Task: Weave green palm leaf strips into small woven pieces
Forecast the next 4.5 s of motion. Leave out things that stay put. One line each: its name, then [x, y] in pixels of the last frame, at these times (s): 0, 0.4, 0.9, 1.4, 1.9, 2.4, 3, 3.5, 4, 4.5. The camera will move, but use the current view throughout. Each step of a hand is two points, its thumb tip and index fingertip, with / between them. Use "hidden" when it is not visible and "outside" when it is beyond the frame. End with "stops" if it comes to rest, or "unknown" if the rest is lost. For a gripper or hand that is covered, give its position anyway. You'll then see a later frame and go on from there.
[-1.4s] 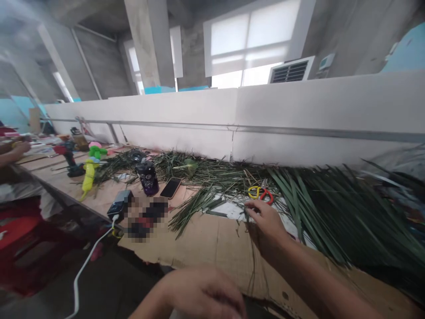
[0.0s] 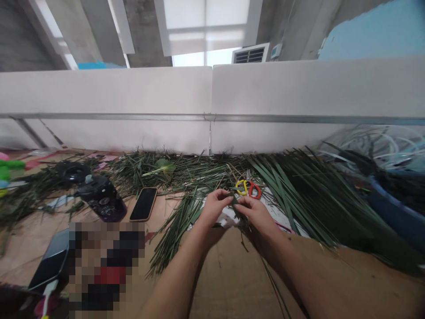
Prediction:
small woven green palm leaf piece: [235, 202] [243, 207] [236, 203] [237, 212] [236, 212] [234, 210] [240, 200] [242, 198] stops
left hand: [236, 198]/[231, 197] [227, 189]/[226, 194] [235, 197]/[230, 199] [231, 196]/[227, 199] [229, 199]/[227, 200] [221, 196]/[222, 195] [220, 194]/[223, 188] [236, 206]/[239, 188] [237, 203]/[240, 194] [237, 200]/[236, 195]
right hand: [234, 205]/[237, 207] [244, 202]/[246, 202] [240, 203]/[244, 207] [248, 224]/[249, 227] [243, 223]/[243, 226] [242, 222]/[241, 224] [247, 207]/[248, 204] [251, 207]/[248, 203] [249, 206]/[247, 206] [254, 202]/[251, 194]

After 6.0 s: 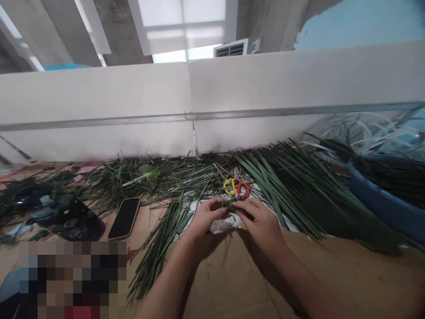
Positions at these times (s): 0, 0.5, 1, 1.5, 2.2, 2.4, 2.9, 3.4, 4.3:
right hand: [239, 209]/[232, 205] [238, 209]/[232, 209] [237, 209]/[233, 209] [238, 209]/[235, 212] [240, 208]/[234, 207] [240, 208]/[232, 207] [240, 208]/[235, 209] [239, 209]/[235, 211] [240, 207]/[238, 211]

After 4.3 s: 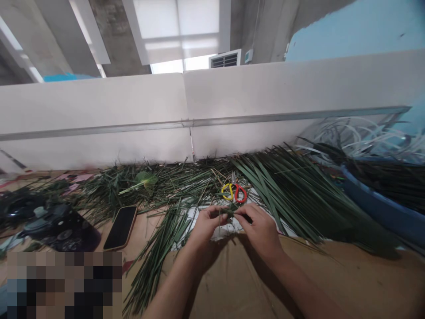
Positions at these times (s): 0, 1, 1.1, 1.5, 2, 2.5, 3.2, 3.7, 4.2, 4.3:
small woven green palm leaf piece: [229, 210] [228, 208] [228, 208] [228, 210] [229, 211] [221, 207] [221, 208] stops
left hand: [231, 218]/[226, 212] [223, 210]/[219, 207] [225, 210]/[220, 207] [229, 214]/[222, 210] [226, 213]/[220, 209] [209, 202]/[206, 204] [210, 201]/[208, 205] [210, 201]/[206, 207] stops
right hand: [238, 213]/[236, 217] [239, 209]/[235, 207] [238, 210]/[235, 209] [236, 212]/[235, 215] [237, 212]/[234, 213] [235, 218]/[233, 206] [236, 213]/[234, 210] [234, 219]/[231, 220] [225, 231]/[220, 231] [222, 233]/[219, 233]

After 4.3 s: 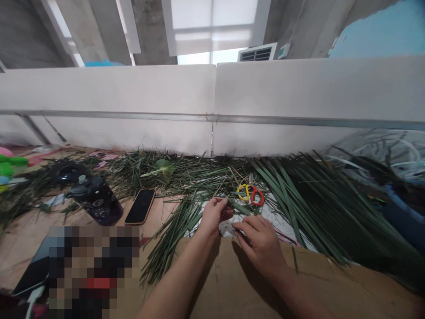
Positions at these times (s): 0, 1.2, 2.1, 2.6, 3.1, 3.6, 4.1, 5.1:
small woven green palm leaf piece: [239, 206] [248, 206] [249, 207] [249, 204] [248, 203] [243, 202] [252, 209] [256, 206]
left hand: [231, 197]/[224, 202] [244, 207]/[239, 206] [252, 211]/[245, 209] [247, 209]/[242, 204] [240, 208]/[238, 201] [237, 203]/[234, 198] [249, 212]/[245, 209] [240, 206]/[238, 204]
right hand: [237, 229]/[233, 228] [254, 213]/[251, 209] [255, 213]/[250, 214] [255, 213]/[252, 214] [264, 208]/[258, 206] [258, 211]/[253, 208] [251, 211]/[249, 210] [259, 207]/[261, 204]

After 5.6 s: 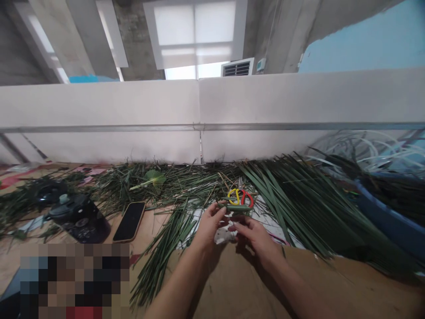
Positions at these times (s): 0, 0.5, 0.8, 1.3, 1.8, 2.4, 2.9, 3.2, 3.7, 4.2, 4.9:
small woven green palm leaf piece: [237, 211] [234, 213] [236, 213] [237, 214] [237, 217] [227, 223] [234, 226] [233, 227] [232, 227] [224, 225] [226, 228]
left hand: [229, 208]/[226, 203] [231, 212]/[231, 206] [237, 217]/[235, 209] [239, 219]/[238, 211] [241, 219]/[239, 214] [227, 211]/[229, 214] [233, 215]/[232, 214] [236, 220]/[232, 215] [231, 214]/[228, 213] [227, 209]/[223, 210] [228, 213]/[228, 213]
right hand: [232, 223]/[230, 221] [246, 216]/[241, 212] [241, 217]/[241, 218] [242, 217]/[241, 221] [243, 218]/[242, 225] [243, 215]/[239, 211] [233, 208]/[235, 213] [234, 209]/[235, 214] [238, 210]/[238, 210] [232, 214]/[232, 221] [230, 220]/[233, 219]

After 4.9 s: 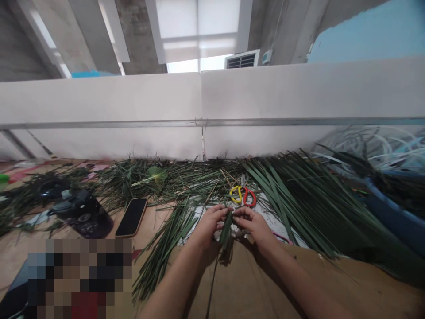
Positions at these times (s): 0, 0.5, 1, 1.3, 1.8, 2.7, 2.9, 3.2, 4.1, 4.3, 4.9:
small woven green palm leaf piece: [227, 225] [225, 223] [226, 223] [227, 224] [225, 225] [227, 212] [227, 213] [229, 213] [230, 211] [231, 211] [233, 214]
left hand: [230, 211]/[230, 210] [232, 208]/[233, 208] [236, 214]/[229, 212] [236, 219]/[230, 216] [232, 213]/[226, 211] [223, 205]/[223, 201] [223, 204]/[226, 201] [226, 204]/[228, 203] [230, 208]/[227, 204] [234, 211]/[230, 207] [237, 217]/[231, 211]

